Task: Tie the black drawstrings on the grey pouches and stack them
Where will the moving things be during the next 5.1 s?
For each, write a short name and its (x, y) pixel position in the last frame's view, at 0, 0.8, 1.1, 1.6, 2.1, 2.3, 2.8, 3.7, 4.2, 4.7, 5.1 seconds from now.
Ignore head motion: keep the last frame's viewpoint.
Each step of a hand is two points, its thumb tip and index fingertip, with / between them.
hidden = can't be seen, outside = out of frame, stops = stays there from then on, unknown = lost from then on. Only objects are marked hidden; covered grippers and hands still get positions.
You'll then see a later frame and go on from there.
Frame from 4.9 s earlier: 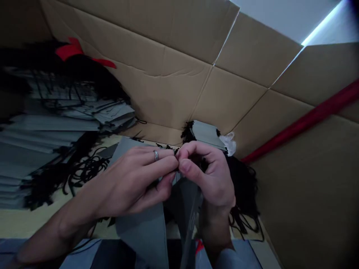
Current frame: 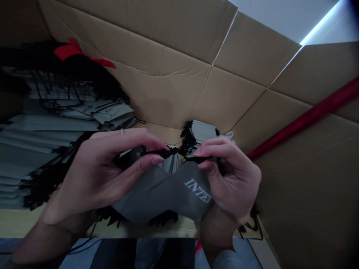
grey drawstring pouch: (143, 191) (150, 184) (150, 184) (150, 184) (151, 184) (150, 184) (145, 214) (137, 264) (182, 183) (158, 169) (154, 158)
grey drawstring pouch: (194, 191) (191, 187) (193, 187) (193, 187) (194, 189) (193, 190) (225, 194) (206, 215) stops
left hand: (163, 158)/(167, 156) (157, 158)/(180, 155) (156, 162)/(180, 158) (155, 159)/(178, 156) (157, 160)/(179, 160) (161, 157)/(178, 156) unknown
right hand: (195, 158)/(194, 158) (184, 157)/(185, 163) (186, 158)/(186, 163) (187, 160)/(187, 166) (185, 157)/(185, 162) (188, 157)/(187, 161) (253, 141)/(236, 139) (175, 231)/(167, 218) (195, 190)/(192, 183) (175, 165)/(175, 163) (180, 169)/(182, 163)

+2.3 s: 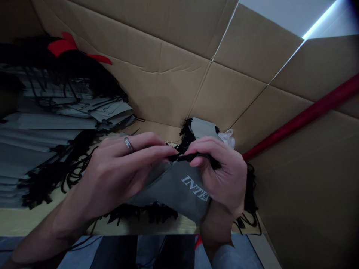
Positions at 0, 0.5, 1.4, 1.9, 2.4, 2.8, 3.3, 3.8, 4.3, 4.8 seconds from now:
grey drawstring pouch: (149, 183) (144, 212) (137, 260) (181, 180) (157, 167) (153, 157) (141, 163) (133, 170) (123, 167) (124, 163)
grey drawstring pouch: (192, 188) (224, 192) (205, 209) stops
stack of grey pouches: hidden (113, 218) (113, 218) (113, 218) (113, 218) (113, 218) (113, 218) (113, 218) (140, 185) (140, 182)
right hand: (187, 155)/(186, 159) (253, 138)/(236, 137) (175, 227)/(166, 215) (195, 188)/(192, 181) (174, 163)/(175, 161) (179, 167)/(181, 161) (157, 164)/(156, 162) (149, 163)/(146, 159) (160, 153)/(158, 160) (142, 178)/(138, 189)

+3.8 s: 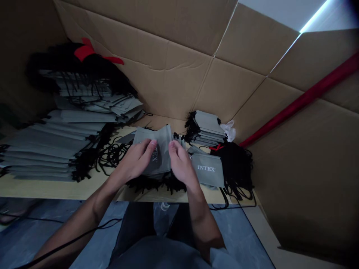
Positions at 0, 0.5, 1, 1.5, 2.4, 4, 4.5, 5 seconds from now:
grey drawstring pouch: (154, 149) (145, 149) (145, 147) (145, 147) (145, 146) hidden (147, 146) (147, 146)
stack of grey pouches: (158, 163) (162, 157) (163, 154) stops
left hand: (158, 141)/(155, 153) (157, 141)/(148, 155) (159, 149)/(155, 152) (158, 148)/(154, 153) (163, 148)/(153, 155) unknown
right hand: (167, 143)/(162, 143) (172, 138)/(170, 145) (162, 155)/(158, 164) (178, 152)/(173, 154) (177, 152)/(173, 148) (171, 168)/(163, 153) (188, 155)/(184, 149) (178, 159)/(176, 145)

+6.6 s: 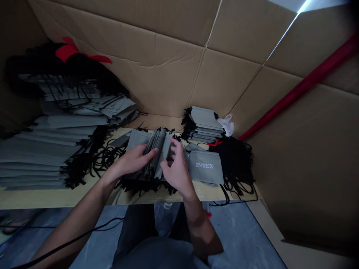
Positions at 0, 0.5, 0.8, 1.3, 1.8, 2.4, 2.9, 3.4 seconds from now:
left hand: (161, 149)/(158, 155) (160, 148)/(157, 156) (160, 148)/(157, 158) (159, 148)/(151, 160) (159, 147)/(156, 159) (156, 146)/(155, 158) (159, 148)/(151, 160) (160, 151)/(158, 154)
right hand: (162, 161)/(168, 140) (156, 150)/(163, 146) (161, 154)/(165, 145) (159, 155)/(165, 146) (159, 153)/(163, 146) (159, 156)/(163, 146) (152, 168)/(156, 149) (175, 156)/(173, 153)

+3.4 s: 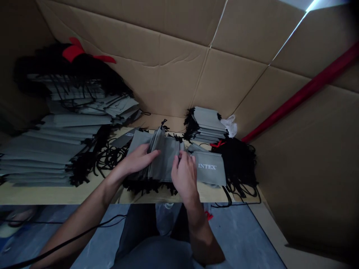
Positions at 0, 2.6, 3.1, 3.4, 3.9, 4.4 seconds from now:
right hand: (177, 156)/(175, 154) (176, 160)/(173, 149) (182, 160)/(182, 154) (180, 159)/(181, 153) (168, 167)/(162, 159) (184, 156)/(185, 152)

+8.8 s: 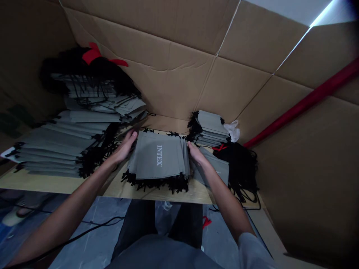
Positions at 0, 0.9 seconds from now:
grey fabric pouch: (125, 137) (119, 112)
left hand: (134, 132)/(136, 129) (107, 116)/(103, 116)
right hand: (182, 147)/(183, 144) (188, 156)/(189, 154)

